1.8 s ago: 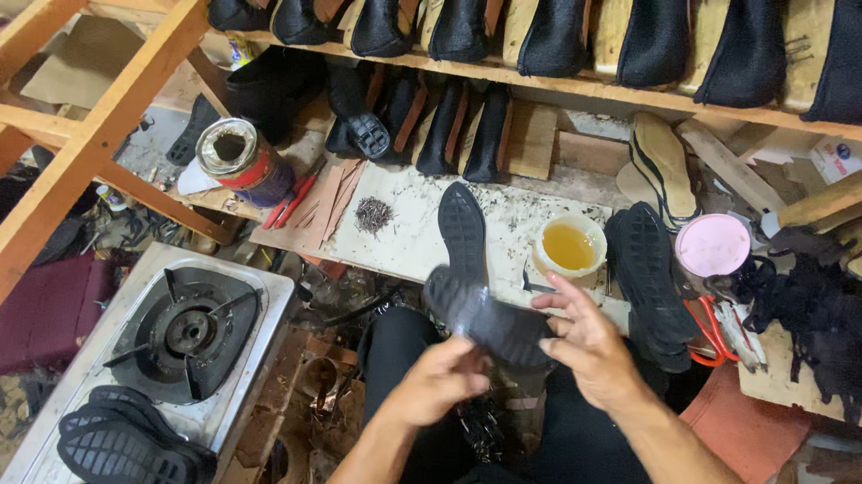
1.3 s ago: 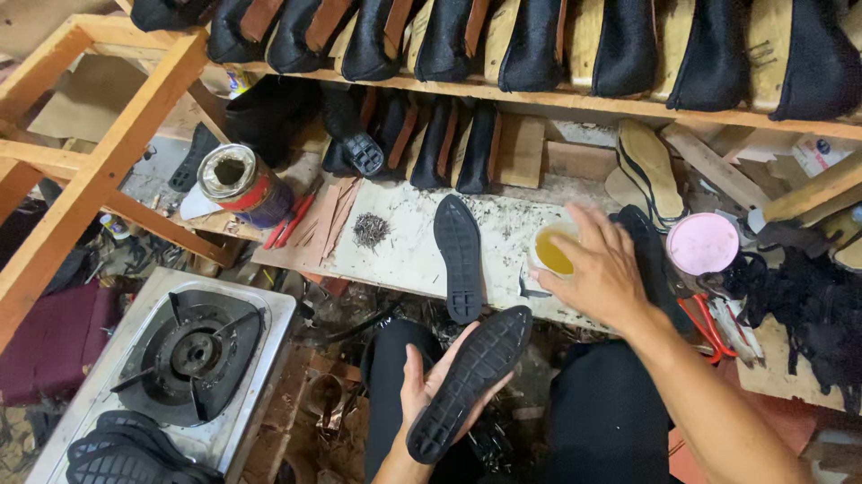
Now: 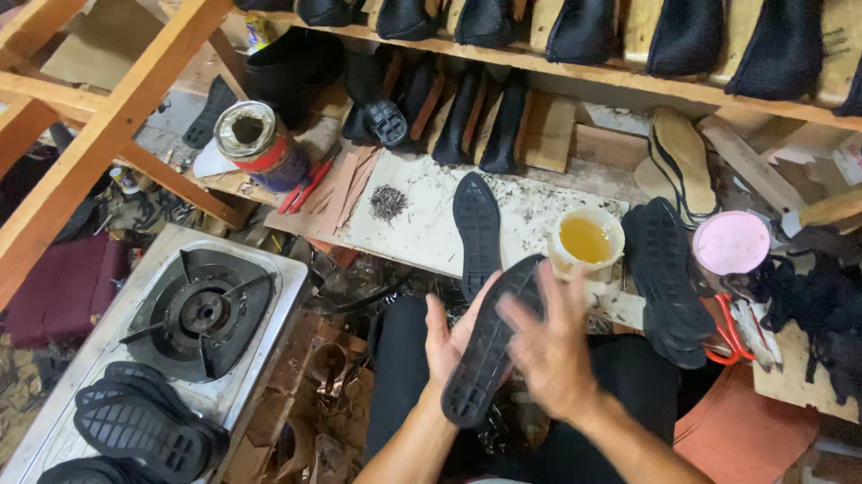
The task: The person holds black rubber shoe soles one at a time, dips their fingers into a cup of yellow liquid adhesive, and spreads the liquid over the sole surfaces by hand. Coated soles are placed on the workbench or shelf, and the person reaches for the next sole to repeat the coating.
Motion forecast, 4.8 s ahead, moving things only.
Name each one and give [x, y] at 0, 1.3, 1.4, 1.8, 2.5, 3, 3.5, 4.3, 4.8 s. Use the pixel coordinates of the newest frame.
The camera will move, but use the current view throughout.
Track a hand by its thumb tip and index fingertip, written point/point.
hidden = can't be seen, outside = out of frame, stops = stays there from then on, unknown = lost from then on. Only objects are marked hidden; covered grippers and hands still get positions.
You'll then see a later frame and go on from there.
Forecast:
black rubber shoe sole: [493, 342] [458, 305] [456, 294] [456, 154] [409, 89] [411, 98] stops
black rubber shoe sole: [478, 234] [478, 234] [478, 234] [478, 234] [478, 234] [477, 230] [433, 337] [489, 355] [496, 360]
left hand: [421, 296]/[499, 272] [390, 277]/[419, 233] [386, 284]/[418, 236] [391, 318]/[409, 288] [413, 310]/[423, 290] [431, 308]/[438, 295] [438, 309]/[450, 303] [482, 324]/[501, 301] [488, 331]/[506, 313]
right hand: [512, 344]/[501, 313] [473, 387]/[482, 315] [479, 371]/[493, 293] [478, 183]/[500, 131] [376, 110]/[386, 36] [466, 278]/[475, 239] [543, 268]/[560, 237] [532, 354]/[509, 331] [549, 347]/[524, 334]

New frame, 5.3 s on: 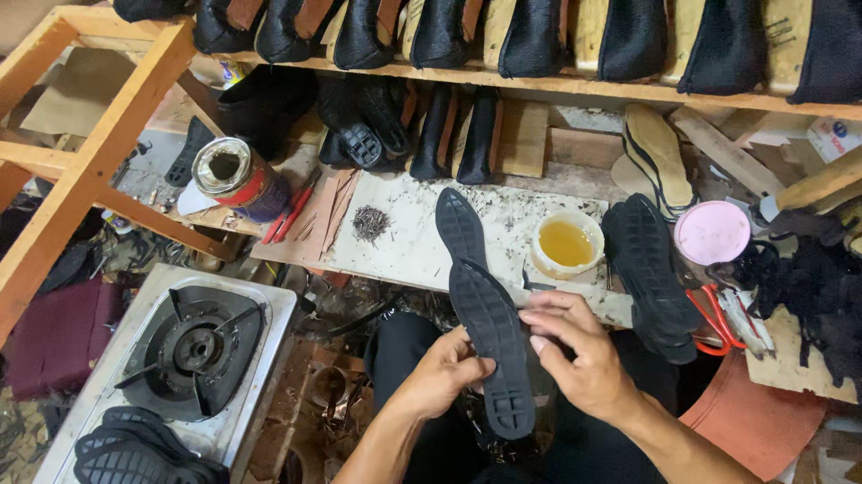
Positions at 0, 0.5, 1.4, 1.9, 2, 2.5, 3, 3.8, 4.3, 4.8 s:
black rubber shoe sole: [493, 348] [492, 354] [492, 328] [464, 304] [475, 310] [462, 296] [537, 364] [490, 361] [505, 374] [500, 335]
left hand: [491, 363]/[503, 333] [483, 373]/[502, 335] [491, 355]/[503, 311] [474, 326]/[479, 285] [480, 326]/[484, 287] [487, 326]/[471, 283] [490, 363]/[506, 327] [479, 356]/[487, 319] [496, 362]/[509, 318] [493, 333]/[491, 296]
right hand: [536, 344]/[525, 314] [538, 334]/[517, 310] [540, 354]/[513, 344] [542, 372]/[518, 359] [550, 359]/[524, 347] [534, 365]/[524, 336] [552, 317]/[559, 259] [554, 301]/[557, 292] [561, 317]/[529, 294] [530, 362]/[521, 332]

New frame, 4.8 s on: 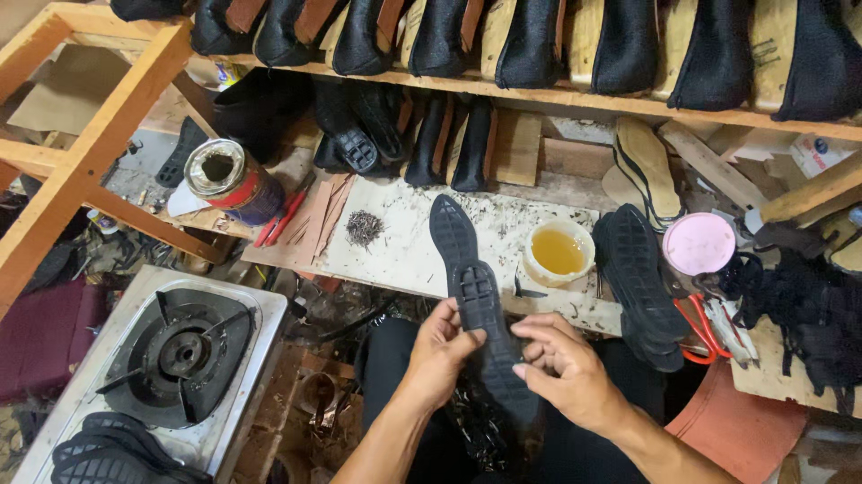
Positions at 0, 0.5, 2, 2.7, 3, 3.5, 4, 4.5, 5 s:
black rubber shoe sole: [493, 342] [473, 347] [487, 326] [477, 330] [472, 356] [456, 389] [434, 385] [463, 381] [465, 369]
left hand: [485, 340]/[484, 302] [466, 365]/[476, 326] [488, 360]/[487, 296] [456, 375]/[470, 335] [432, 376]/[476, 345] [392, 348]/[451, 328] [382, 352]/[444, 325] [389, 349]/[474, 314] [393, 332]/[476, 301]
right hand: [521, 369]/[513, 339] [542, 290]/[554, 253] [538, 349]/[511, 331] [534, 360]/[539, 286] [531, 353]/[500, 287] [520, 349]/[484, 284] [539, 284]/[556, 254] [512, 376]/[487, 347] [488, 388]/[475, 366]

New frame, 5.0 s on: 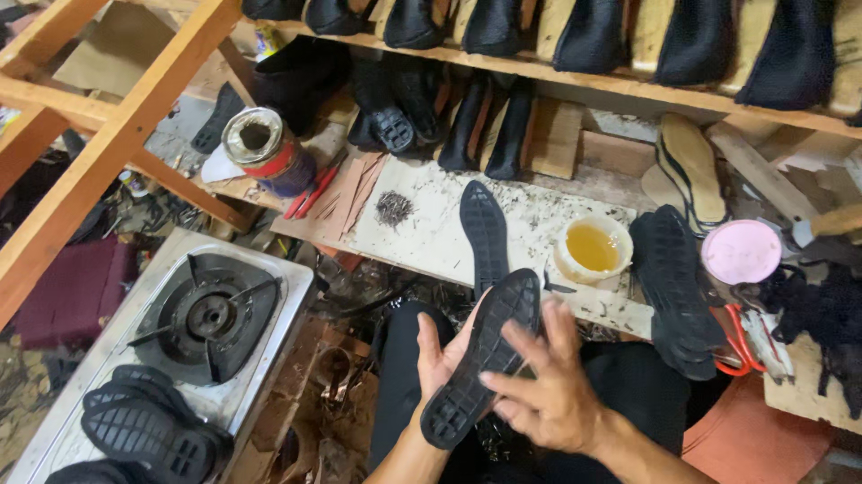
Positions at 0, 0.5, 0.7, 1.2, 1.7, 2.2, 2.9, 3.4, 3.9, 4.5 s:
black rubber shoe sole: [483, 358] [482, 314] [464, 311] [477, 248] [471, 95] [459, 112] stops
black rubber shoe sole: [485, 238] [485, 238] [485, 238] [485, 238] [485, 238] [476, 247] [433, 313] [470, 355] [504, 369] [511, 330]
left hand: [416, 315]/[503, 291] [418, 282]/[482, 253] [406, 280]/[442, 243] [393, 303]/[406, 269] [425, 312]/[431, 295] [426, 313]/[433, 299] [438, 298]/[453, 299] [468, 329]/[476, 318] [506, 345]/[522, 327] [511, 327]/[521, 308]
right hand: [509, 378]/[496, 355] [482, 400]/[477, 356] [483, 403]/[476, 358] [517, 299]/[516, 258] [438, 107]/[456, 42] [453, 219]/[460, 173] [530, 318]/[535, 286] [587, 285]/[600, 273] [569, 321]/[541, 300] [544, 361]/[542, 320]

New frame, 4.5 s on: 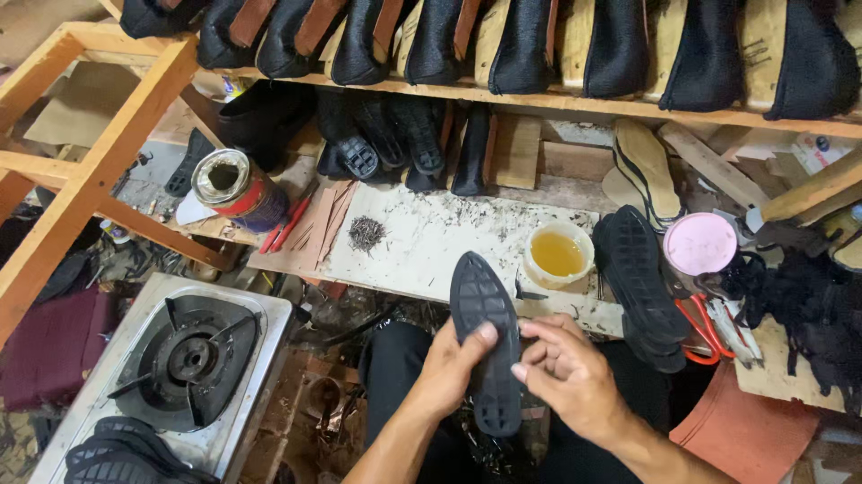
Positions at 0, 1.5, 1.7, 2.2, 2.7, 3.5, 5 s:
black rubber shoe sole: [488, 342] [457, 305] [464, 306] [505, 384] [479, 358] [493, 379] [489, 353]
left hand: [489, 338]/[498, 318] [476, 329]/[477, 297] [489, 331]/[479, 296] [473, 373]/[496, 343] [473, 354]/[480, 325] [489, 371]/[500, 320] [481, 379]/[495, 320]
right hand: [524, 368]/[519, 328] [531, 366]/[505, 357] [527, 368]/[507, 349] [546, 328]/[545, 270] [544, 282]/[560, 261] [552, 316]/[523, 294] [535, 354]/[505, 320]

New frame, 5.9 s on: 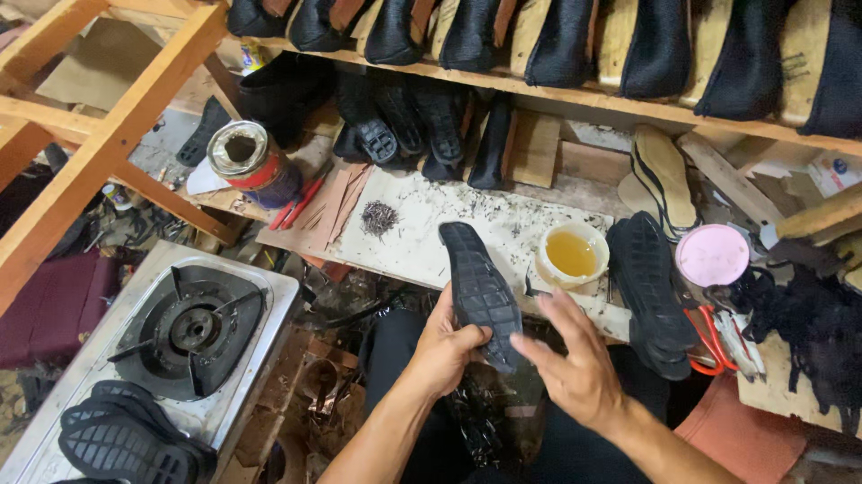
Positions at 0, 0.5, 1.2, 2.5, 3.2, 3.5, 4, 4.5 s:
black rubber shoe sole: [480, 294] [481, 305] [458, 380] [483, 328] [485, 351] [475, 342] [459, 296] [475, 112]
left hand: [488, 334]/[479, 272] [487, 360]/[487, 305] [402, 331]/[479, 310] [420, 283]/[497, 263] [420, 298]/[503, 279] [417, 297]/[477, 268] [390, 296]/[415, 257] [399, 325]/[404, 298]
right hand: [535, 348]/[512, 336] [533, 344]/[539, 283] [558, 281]/[571, 253] [479, 392]/[473, 355] [518, 334]/[522, 298] [494, 385]/[495, 349] [499, 369]/[508, 309] [514, 144]/[546, 101]

